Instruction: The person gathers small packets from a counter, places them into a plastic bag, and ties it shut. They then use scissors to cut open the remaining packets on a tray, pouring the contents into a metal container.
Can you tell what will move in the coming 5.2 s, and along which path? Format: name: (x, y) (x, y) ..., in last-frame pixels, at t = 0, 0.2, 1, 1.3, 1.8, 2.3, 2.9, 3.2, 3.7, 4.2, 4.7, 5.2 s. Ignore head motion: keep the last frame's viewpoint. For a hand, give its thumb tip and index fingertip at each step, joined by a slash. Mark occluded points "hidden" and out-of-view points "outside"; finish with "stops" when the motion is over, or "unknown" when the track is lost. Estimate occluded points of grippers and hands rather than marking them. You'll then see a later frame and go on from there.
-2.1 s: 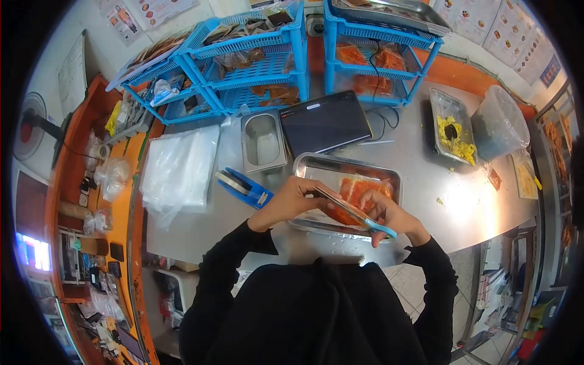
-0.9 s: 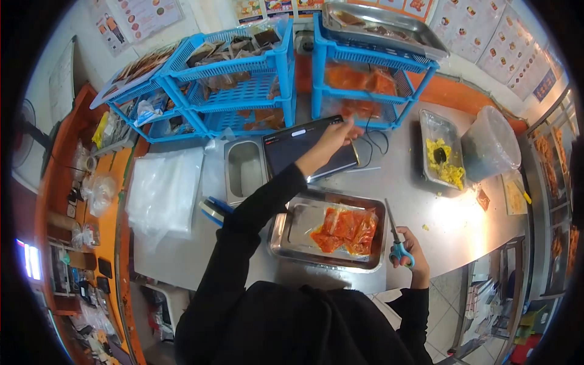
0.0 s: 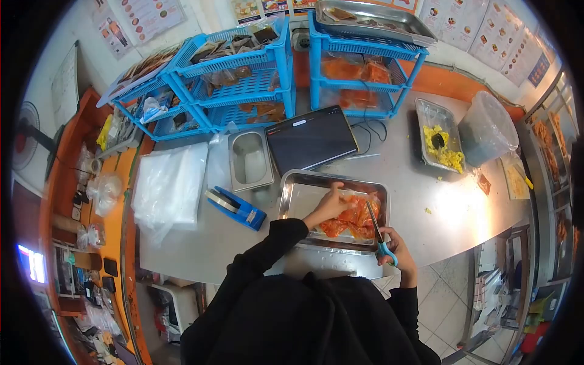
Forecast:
blue-handled scissors: (380, 239) (374, 246) (378, 251) (374, 241) (358, 241) (356, 238) (366, 246) (367, 242) (360, 239) (358, 230) (359, 228) (344, 219)
orange sauce packets: (354, 208) (359, 210) (353, 207) (341, 225) (326, 224) (324, 223) (331, 234) (328, 230) (328, 235) (329, 237) (321, 230) (329, 225)
left hand: (352, 200)/(348, 199) (355, 206)/(351, 203) (341, 197)/(353, 188) (322, 219)/(339, 209) (305, 219)/(326, 204) (303, 217)/(320, 200) (321, 232)/(327, 213) (322, 218)/(325, 213) (326, 222)/(327, 215) (332, 225)/(332, 222) (320, 213)/(321, 210) (326, 218)/(326, 213)
right hand: (378, 263)/(377, 231) (376, 269)/(375, 235) (381, 274)/(376, 246) (383, 270)/(372, 234) (364, 271)/(358, 233) (365, 268)/(354, 230) (395, 270)/(359, 239) (381, 272)/(361, 233) (368, 265)/(355, 227) (370, 260)/(345, 215) (372, 259)/(347, 214) (353, 250)/(332, 202)

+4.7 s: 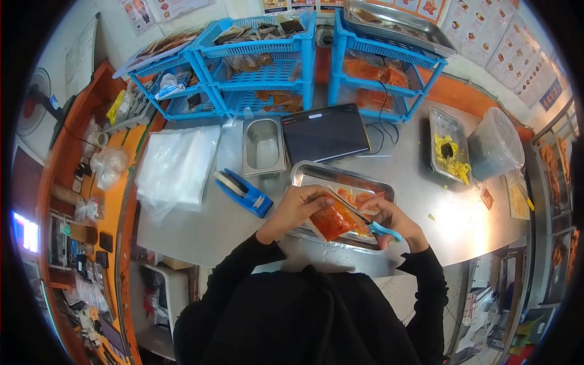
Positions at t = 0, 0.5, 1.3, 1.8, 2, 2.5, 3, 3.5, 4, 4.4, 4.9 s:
blue-handled scissors: (369, 222) (356, 210) (409, 206) (391, 219) (383, 223) (388, 246) (375, 244) (373, 243) (374, 238) (375, 245) (366, 244)
orange sauce packets: (335, 217) (342, 213) (372, 69) hidden hidden hidden hidden hidden hidden hidden hidden
orange sauce packets: (337, 217) (337, 217) (337, 217) (341, 210) (340, 211) (343, 193) (341, 215) (341, 215) (339, 208) (334, 212) (333, 212)
left hand: (333, 202)/(334, 199) (338, 208)/(338, 204) (370, 77)/(369, 79) (334, 216)/(335, 202) (336, 210)/(333, 198) (339, 191)/(345, 190) (337, 207)/(347, 201) (333, 210)/(345, 203) (328, 210)/(337, 200) (331, 207)/(343, 189) (325, 218)/(344, 195)
right hand: (379, 253)/(358, 207) (363, 242)/(345, 193) (417, 230)/(403, 191) (394, 236)/(388, 207) (380, 244)/(379, 213) (386, 267)/(383, 234) (378, 268)/(369, 232) (382, 269)/(367, 231) (380, 265)/(368, 220) (381, 273)/(366, 227) (373, 272)/(357, 227)

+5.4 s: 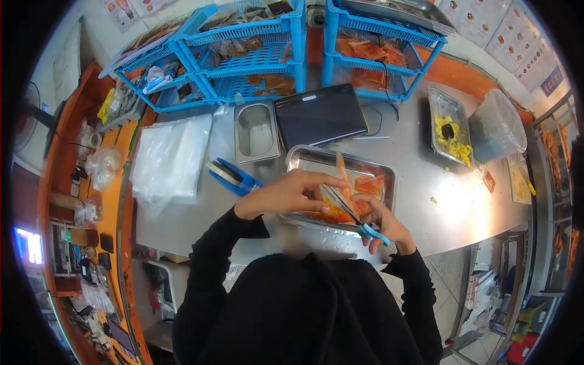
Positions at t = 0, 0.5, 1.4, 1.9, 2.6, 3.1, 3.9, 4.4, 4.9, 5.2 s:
blue-handled scissors: (359, 224) (361, 221) (409, 209) (405, 215) (402, 216) (399, 219) (396, 207) (388, 214) (382, 213) (377, 209)
orange sauce packets: (336, 199) (335, 206) (385, 66) hidden hidden hidden hidden hidden hidden hidden
orange sauce packets: (369, 192) (369, 192) (369, 192) (371, 193) (379, 173) (366, 196) (371, 188) (366, 187) (361, 186) (360, 187)
left hand: (329, 213)/(345, 187) (334, 203)/(336, 200) (376, 58)/(374, 60) (363, 188)/(367, 177) (374, 144)/(373, 152) (364, 157)/(365, 163) (355, 171)/(369, 161) (348, 178)/(364, 163) (343, 183)/(362, 165) (344, 185)/(360, 165)
right hand: (365, 254)/(352, 200) (365, 252)/(353, 184) (407, 237)/(410, 186) (401, 238)/(408, 195) (397, 244)/(411, 207) (409, 252)/(397, 212) (409, 237)/(393, 203) (392, 243)/(388, 207) (386, 239)/(381, 205) (380, 236)/(375, 201)

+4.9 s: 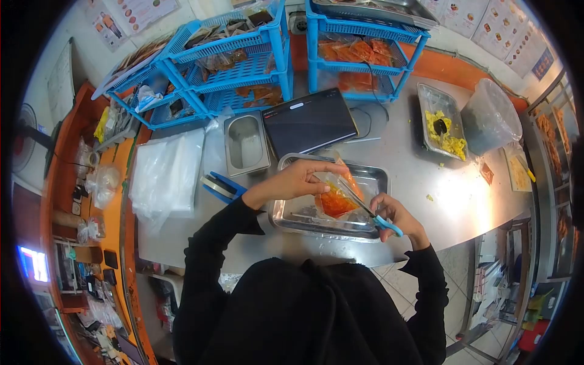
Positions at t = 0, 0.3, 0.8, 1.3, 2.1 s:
blue-handled scissors: (373, 216) (367, 213) (362, 213) (357, 207) (413, 211)
orange sauce packets: (339, 194) (338, 195) (337, 196) (338, 204) (381, 58)
left hand: (329, 190)/(347, 170) (330, 192)/(346, 170) (329, 195)/(339, 180) (337, 199)/(337, 195) (366, 54)/(370, 55)
right hand: (378, 242)/(372, 208) (372, 239)/(366, 205) (370, 240)/(363, 206) (364, 236)/(358, 198) (415, 233)/(413, 206)

